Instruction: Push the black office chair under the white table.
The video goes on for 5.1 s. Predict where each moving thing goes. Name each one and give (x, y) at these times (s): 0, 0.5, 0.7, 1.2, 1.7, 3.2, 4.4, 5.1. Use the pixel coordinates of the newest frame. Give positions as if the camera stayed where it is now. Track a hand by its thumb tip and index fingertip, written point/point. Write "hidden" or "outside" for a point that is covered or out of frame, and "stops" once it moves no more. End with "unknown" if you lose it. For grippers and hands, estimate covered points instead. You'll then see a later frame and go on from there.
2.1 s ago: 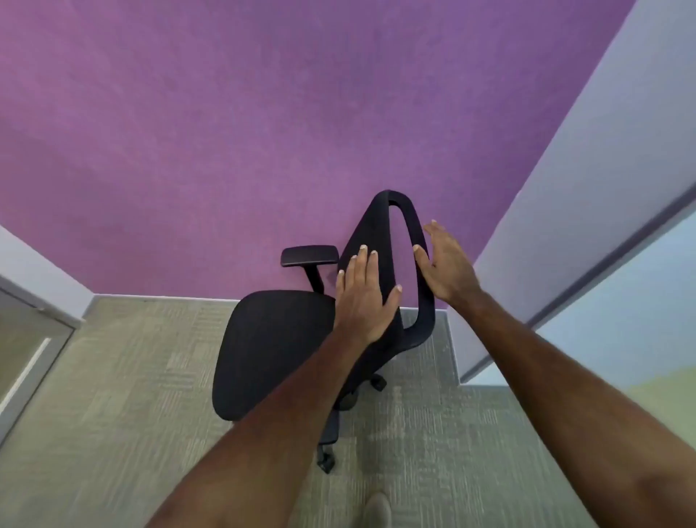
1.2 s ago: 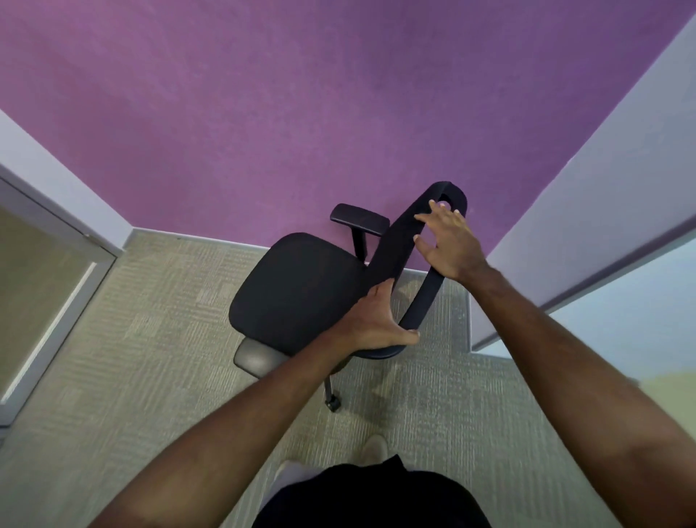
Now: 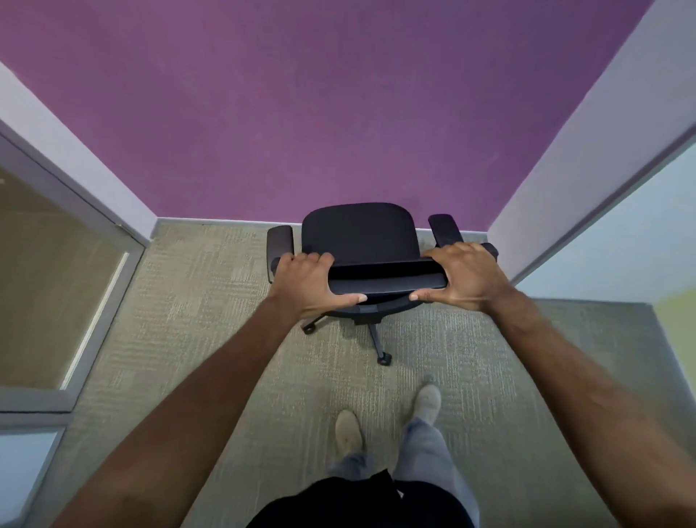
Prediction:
black office chair: (368, 272) (367, 328) (368, 370) (387, 464) (434, 449) (678, 427) outside outside
left hand: (363, 297)/(325, 266) (347, 374)/(314, 325) (343, 433)/(311, 371) outside/(319, 455) (367, 502)/(378, 413) (682, 365)/outside outside outside
right hand: (410, 297)/(425, 256) (398, 378)/(429, 334) (397, 441)/(435, 393) outside outside (690, 417)/outside outside outside

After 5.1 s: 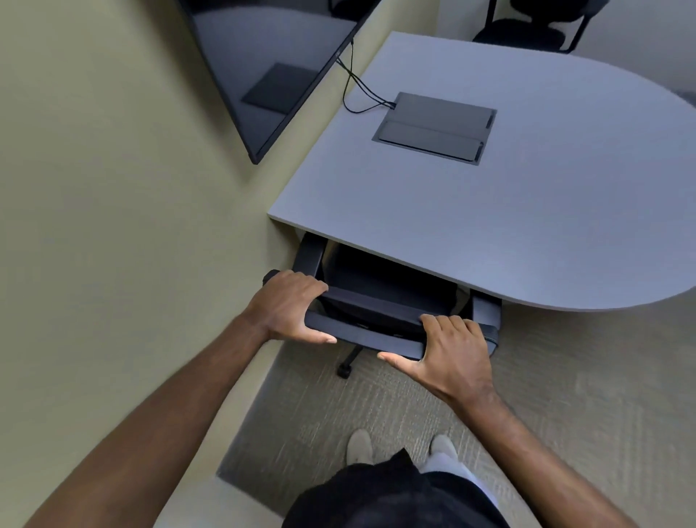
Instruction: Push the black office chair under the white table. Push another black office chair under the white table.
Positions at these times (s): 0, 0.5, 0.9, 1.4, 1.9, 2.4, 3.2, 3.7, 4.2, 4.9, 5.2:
black office chair: (378, 310) (362, 287) (362, 272) (362, 260) (360, 263) (366, 269) (341, 273) stops
left hand: (334, 337)/(321, 290) (325, 293)/(318, 255) (331, 267)/(322, 234) (333, 253)/(324, 224) (331, 253)/(321, 225) (335, 257)/(329, 224) (545, 319)/(535, 274) outside outside outside outside
right hand: (384, 351)/(431, 334) (368, 309)/(415, 301) (372, 280)/(419, 276) (371, 265)/(418, 266) (369, 267)/(415, 266) (376, 269)/(414, 258) (601, 346)/(625, 326) outside outside outside outside

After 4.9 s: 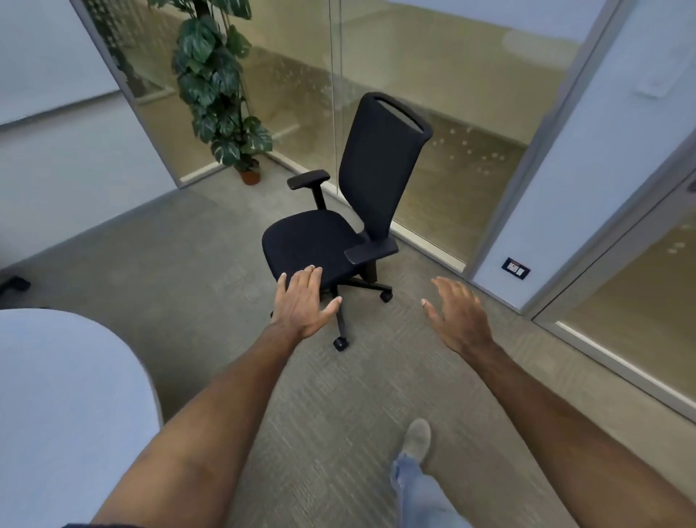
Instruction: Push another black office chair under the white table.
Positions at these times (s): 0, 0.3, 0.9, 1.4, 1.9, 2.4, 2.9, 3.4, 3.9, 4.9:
black office chair: (346, 226) (346, 226) (346, 226) (347, 223) (341, 230) (332, 236) (299, 257) (281, 283) (259, 322) (244, 349)
left hand: (340, 290)/(319, 262) (385, 212)/(362, 194) (417, 126)/(396, 118) (432, 120)/(400, 116) (425, 121)/(391, 117) (416, 142)/(383, 140) (382, 153)/(361, 180) (360, 172)/(343, 201) (333, 193)/(316, 229) (299, 200)/(284, 236)
right hand: (427, 296)/(438, 278) (450, 215)/(457, 202) (446, 124)/(447, 114) (421, 101)/(409, 94) (395, 112)/(372, 107) (400, 129)/(382, 130) (376, 149)/(358, 148) (346, 169)/(330, 166) (313, 186)/(294, 191) (281, 188)/(257, 202)

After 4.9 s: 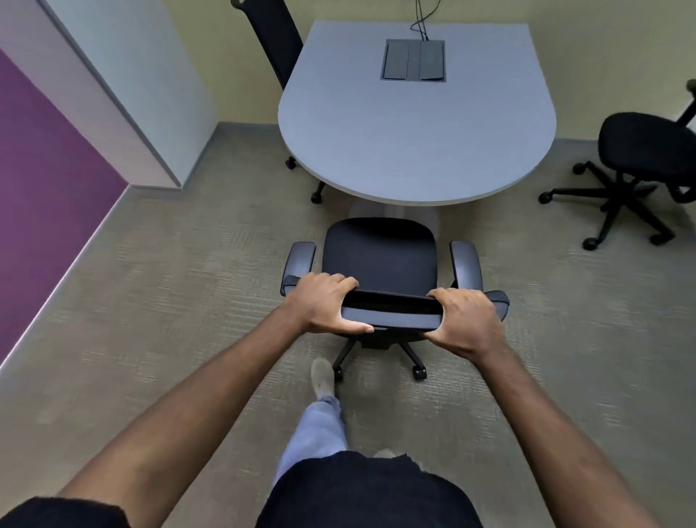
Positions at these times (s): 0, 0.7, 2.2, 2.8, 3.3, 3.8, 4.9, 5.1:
black office chair: (385, 288) (389, 267) (385, 251) (384, 254) (390, 249) (398, 246) (385, 221) (385, 216)
left hand: (371, 325)/(353, 283) (378, 290)/(355, 259) (369, 260)/(345, 237) (368, 271)/(342, 246) (380, 253)/(349, 237) (392, 253)/(357, 237) (373, 202)/(346, 191) (374, 193)/(349, 181)
right hand: (413, 327)/(429, 302) (415, 294)/(431, 269) (401, 265)/(421, 242) (403, 273)/(421, 252) (407, 261)/(426, 235) (421, 257)/(438, 236) (398, 207)/(415, 191) (400, 197)/(419, 182)

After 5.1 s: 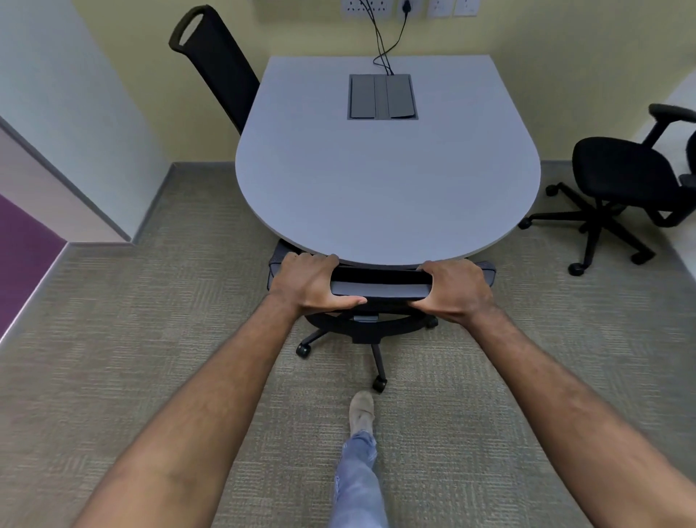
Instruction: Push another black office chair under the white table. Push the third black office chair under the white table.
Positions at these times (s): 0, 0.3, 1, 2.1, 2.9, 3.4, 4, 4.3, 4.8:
black office chair: (375, 300) (375, 298) (360, 293) (366, 307) stops
left hand: (364, 299)/(328, 272) (363, 288)/(327, 265) (336, 279)/(308, 253) (429, 345)/(435, 298) (646, 362)/(649, 323) outside outside outside outside
right hand: (398, 300)/(417, 270) (399, 287)/(417, 266) (376, 284)/(398, 260) (471, 339)/(492, 292) outside outside outside outside outside

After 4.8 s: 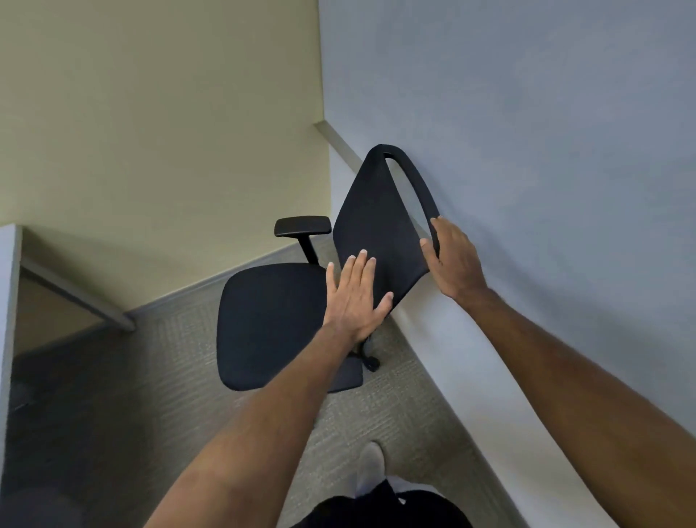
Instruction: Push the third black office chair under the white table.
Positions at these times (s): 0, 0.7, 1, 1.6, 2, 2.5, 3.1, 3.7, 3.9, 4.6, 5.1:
black office chair: (326, 285) (340, 266) (340, 271) (329, 292) (308, 318) (263, 342) (218, 351) (134, 378) (104, 389) (33, 392) (15, 333)
left hand: (390, 289)/(371, 257) (431, 256)/(399, 231) (436, 265)/(396, 232) (417, 317)/(392, 259) (338, 376)/(337, 309) (255, 395)/(225, 356) (199, 398)/(164, 372) (153, 417)/(99, 422) (132, 420)/(84, 431) (59, 403)/(15, 428) (33, 333)/outside
right hand: (424, 239)/(435, 222) (421, 212)/(431, 202) (442, 212)/(443, 210) (428, 242)/(433, 219) (359, 303)/(364, 291) (292, 395)/(314, 328) (238, 392)/(271, 342) (184, 389)/(201, 337) (153, 348)/(179, 332) (86, 295)/(104, 301) (40, 256)/(56, 265)

